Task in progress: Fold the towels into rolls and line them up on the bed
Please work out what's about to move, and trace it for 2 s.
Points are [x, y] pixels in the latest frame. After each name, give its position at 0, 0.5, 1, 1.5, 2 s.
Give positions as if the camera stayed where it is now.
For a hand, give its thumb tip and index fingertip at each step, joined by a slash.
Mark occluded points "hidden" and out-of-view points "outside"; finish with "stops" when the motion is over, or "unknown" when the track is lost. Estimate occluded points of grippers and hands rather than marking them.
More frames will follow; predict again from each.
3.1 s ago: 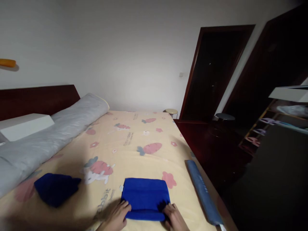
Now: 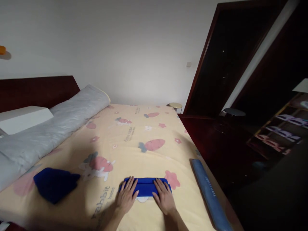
blue towel: [145, 187] [146, 188] [146, 199] [143, 197] [143, 196]
left hand: [137, 191]/[139, 180] [128, 200]/[136, 188] [127, 197]/[133, 191] [136, 203]/[141, 188] [138, 203]/[141, 185]
right hand: [154, 194]/[153, 181] [165, 201]/[162, 189] [165, 200]/[158, 189] [148, 205]/[146, 189] [148, 205]/[146, 186]

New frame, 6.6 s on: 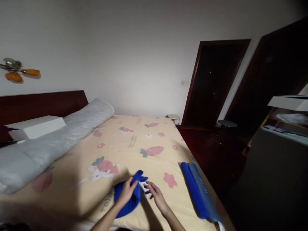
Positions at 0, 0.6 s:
blue towel: [128, 195] [154, 196]
left hand: [130, 180]/[130, 179] [146, 178]/[144, 177]
right hand: [153, 187]/[149, 189] [166, 183]/[166, 181]

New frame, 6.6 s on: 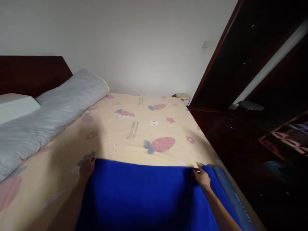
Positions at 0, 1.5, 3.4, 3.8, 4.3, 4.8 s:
blue towel: [147, 199] [141, 200] [140, 198] [143, 183] [145, 183] [144, 186]
right hand: [194, 168]/[194, 169] [159, 205]/[159, 191] [166, 208]/[168, 193] [150, 181]/[148, 171] [178, 177]/[179, 167] [182, 177]/[185, 169]

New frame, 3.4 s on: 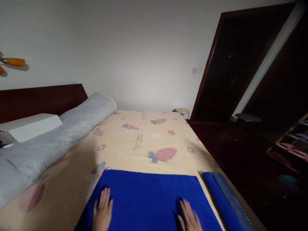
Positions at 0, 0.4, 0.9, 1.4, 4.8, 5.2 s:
blue towel: [147, 203] [149, 190] [151, 190] [150, 194] [150, 217] [163, 217]
left hand: [111, 203]/[111, 191] [145, 183]/[147, 174] [121, 176]/[120, 167] [115, 181]/[114, 173] [140, 156]/[137, 154] [116, 151]/[115, 152]
right hand: [172, 215]/[172, 199] [155, 189]/[153, 179] [182, 185]/[182, 175] [185, 186]/[188, 178] [196, 222]/[188, 214] [243, 203]/[225, 186]

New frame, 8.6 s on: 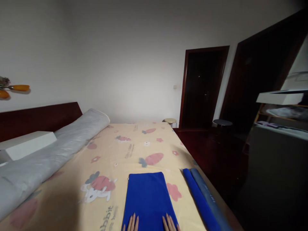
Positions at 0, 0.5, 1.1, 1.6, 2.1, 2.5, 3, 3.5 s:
blue towel: hidden hidden [147, 192] [147, 192] [149, 205] [148, 209] [148, 209] [149, 206]

